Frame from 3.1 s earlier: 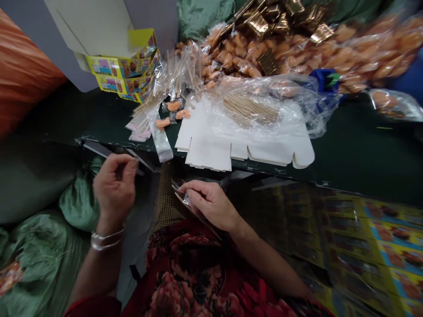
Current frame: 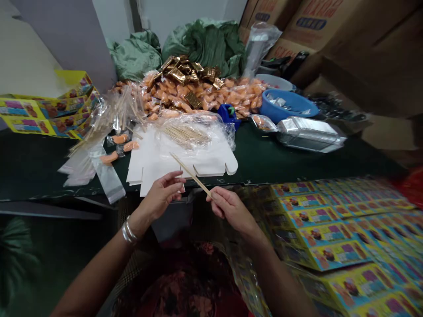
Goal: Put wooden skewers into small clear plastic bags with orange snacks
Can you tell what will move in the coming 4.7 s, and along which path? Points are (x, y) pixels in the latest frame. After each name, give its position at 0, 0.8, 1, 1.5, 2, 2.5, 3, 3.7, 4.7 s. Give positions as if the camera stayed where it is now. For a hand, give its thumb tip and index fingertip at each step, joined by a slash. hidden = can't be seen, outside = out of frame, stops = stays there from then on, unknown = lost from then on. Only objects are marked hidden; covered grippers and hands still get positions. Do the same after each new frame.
pair of wooden skewers: (192, 175) (156, 189) (145, 205) (142, 208) (129, 198) (127, 193) (109, 181) hidden outside
narrow clear plastic bag: (108, 179) (108, 179) (108, 179) (108, 179) (106, 175) (107, 176) (107, 177) (98, 171) (122, 312)
left hand: (184, 184)/(183, 173) (162, 189)/(156, 190) (141, 194)/(134, 183) (109, 199)/(106, 204) (112, 193)/(110, 200) (110, 198)/(108, 199) (116, 194)/(113, 196) (112, 181)/(109, 181) (45, 260)/(59, 269)
right hand: (211, 193)/(208, 202) (170, 202)/(169, 209) (163, 216)/(161, 227) (161, 219)/(146, 209) (144, 202)/(135, 202) (137, 199)/(132, 195) (124, 189)/(120, 186) (103, 169)/(100, 166) (62, 289)/(60, 283)

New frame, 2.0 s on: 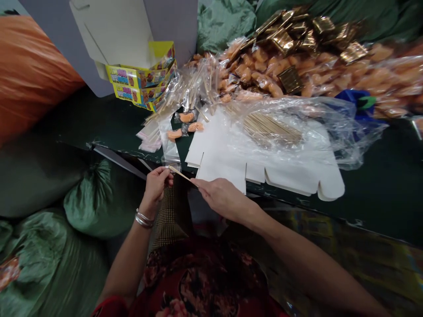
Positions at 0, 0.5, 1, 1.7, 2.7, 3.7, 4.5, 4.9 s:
pair of wooden skewers: (187, 179) (186, 173) (174, 156) hidden outside (217, 257) (220, 262) (222, 265)
narrow clear plastic bag: (170, 150) (170, 151) (170, 152) (165, 144) (182, 294) (213, 248) (205, 235) (218, 256)
left hand: (173, 168)/(170, 174) (170, 171)/(168, 172) (177, 170)/(173, 171) (178, 158)/(175, 157) (140, 215)/(147, 227) (206, 210)/(210, 208) (166, 219)/(172, 214) (207, 212)/(213, 211)
right hand: (202, 189)/(190, 184) (195, 182)/(189, 177) (185, 168)/(181, 164) (171, 144)/(170, 140) (149, 246)/(144, 236) (209, 209)/(198, 208) (205, 210)/(199, 216) (211, 218)/(196, 215)

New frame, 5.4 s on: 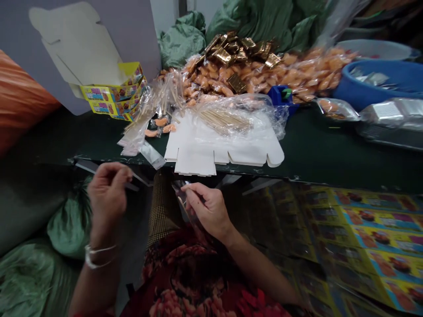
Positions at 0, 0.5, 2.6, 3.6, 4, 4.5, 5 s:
pair of wooden skewers: (196, 220) (181, 219) hidden hidden hidden hidden hidden
narrow clear plastic bag: (193, 217) (183, 219) hidden hidden hidden hidden hidden
pair of wooden skewers: hidden hidden hidden (172, 197) (179, 181) (166, 165) (158, 167)
left hand: (134, 176)/(133, 177) (171, 195)/(173, 185) (190, 167)/(194, 148) (159, 177)/(161, 175) (156, 167)/(156, 173) (144, 167)/(147, 172) (148, 164)/(145, 163)
right hand: (187, 190)/(179, 191) (179, 187)/(176, 190) unknown

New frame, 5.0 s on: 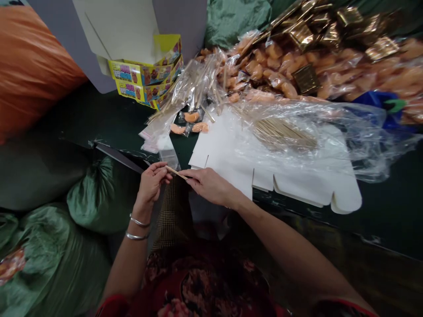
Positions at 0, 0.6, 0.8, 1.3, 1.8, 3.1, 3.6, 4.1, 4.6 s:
pair of wooden skewers: (180, 175) (169, 150) (166, 147) (164, 146) (162, 146) (190, 284) (200, 255) (202, 254) (217, 255)
narrow clear plastic bag: (168, 154) (166, 151) (165, 148) (159, 141) (162, 146) (184, 285) (200, 255) (209, 271) (215, 256)
left hand: (169, 169)/(165, 165) (177, 168)/(173, 162) (178, 166)/(174, 158) (179, 167)/(174, 159) (161, 160)/(160, 160) (179, 237)/(180, 229) (190, 214)/(189, 214) (198, 218)/(194, 225) (149, 225)/(145, 239)
right hand: (189, 178)/(174, 177) (176, 155)/(173, 150) (176, 155)/(173, 150) (157, 137)/(163, 132) (174, 171)/(172, 163) (178, 248)/(172, 248) (195, 223)/(194, 225) (203, 227)/(193, 229) (213, 220)/(206, 219)

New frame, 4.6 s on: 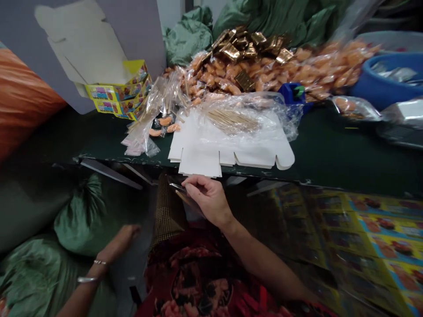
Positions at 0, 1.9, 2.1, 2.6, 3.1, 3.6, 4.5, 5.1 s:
pair of wooden skewers: hidden hidden hidden (242, 148) (197, 181) (177, 165) (162, 138) (152, 136)
left hand: (141, 210)/(140, 224) (176, 126)/(182, 119) (207, 155)/(216, 146) (233, 174)/(234, 165) (187, 160)/(185, 155) (140, 145)/(138, 149) (140, 147)/(141, 144) (158, 160)/(162, 158)
right hand: (186, 181)/(182, 183) (237, 113)/(234, 114) (243, 117)/(239, 117) (264, 162)/(259, 172) (209, 198)/(204, 202) (191, 176)/(182, 167) (173, 146)/(166, 145) (157, 140)/(157, 146)

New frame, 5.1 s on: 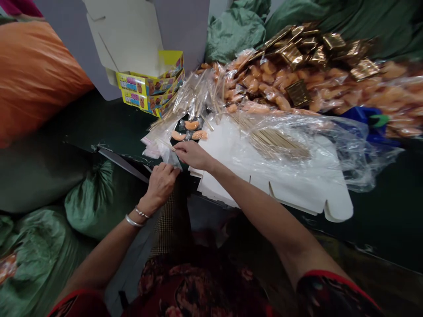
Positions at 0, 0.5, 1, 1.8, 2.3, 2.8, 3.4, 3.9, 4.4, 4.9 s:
pair of wooden skewers: (174, 148) (170, 160) (175, 176) (170, 161) (164, 151) (162, 153) (159, 156) (157, 150) (149, 135) (152, 151)
narrow clear plastic bag: (169, 156) (168, 160) (166, 156) (165, 157) (167, 154) (169, 154) (163, 160) (163, 154) (156, 141) (155, 152)
left hand: (175, 174)/(179, 171) (172, 174)/(167, 178) (167, 172)/(163, 170) (167, 171)/(162, 166) (161, 155)/(164, 164) (185, 165)/(179, 166) (159, 149)/(161, 143) (158, 161)/(157, 155) (150, 148)/(149, 141) (157, 168)/(154, 170)
right hand: (179, 153)/(177, 161) (174, 159)/(177, 167) (189, 177)/(174, 177) (183, 169)/(178, 166) (176, 162)/(173, 153) (174, 156)/(178, 151) (170, 167)/(170, 166) (170, 155)/(168, 153) (171, 131)/(170, 127) (173, 137)/(167, 137)

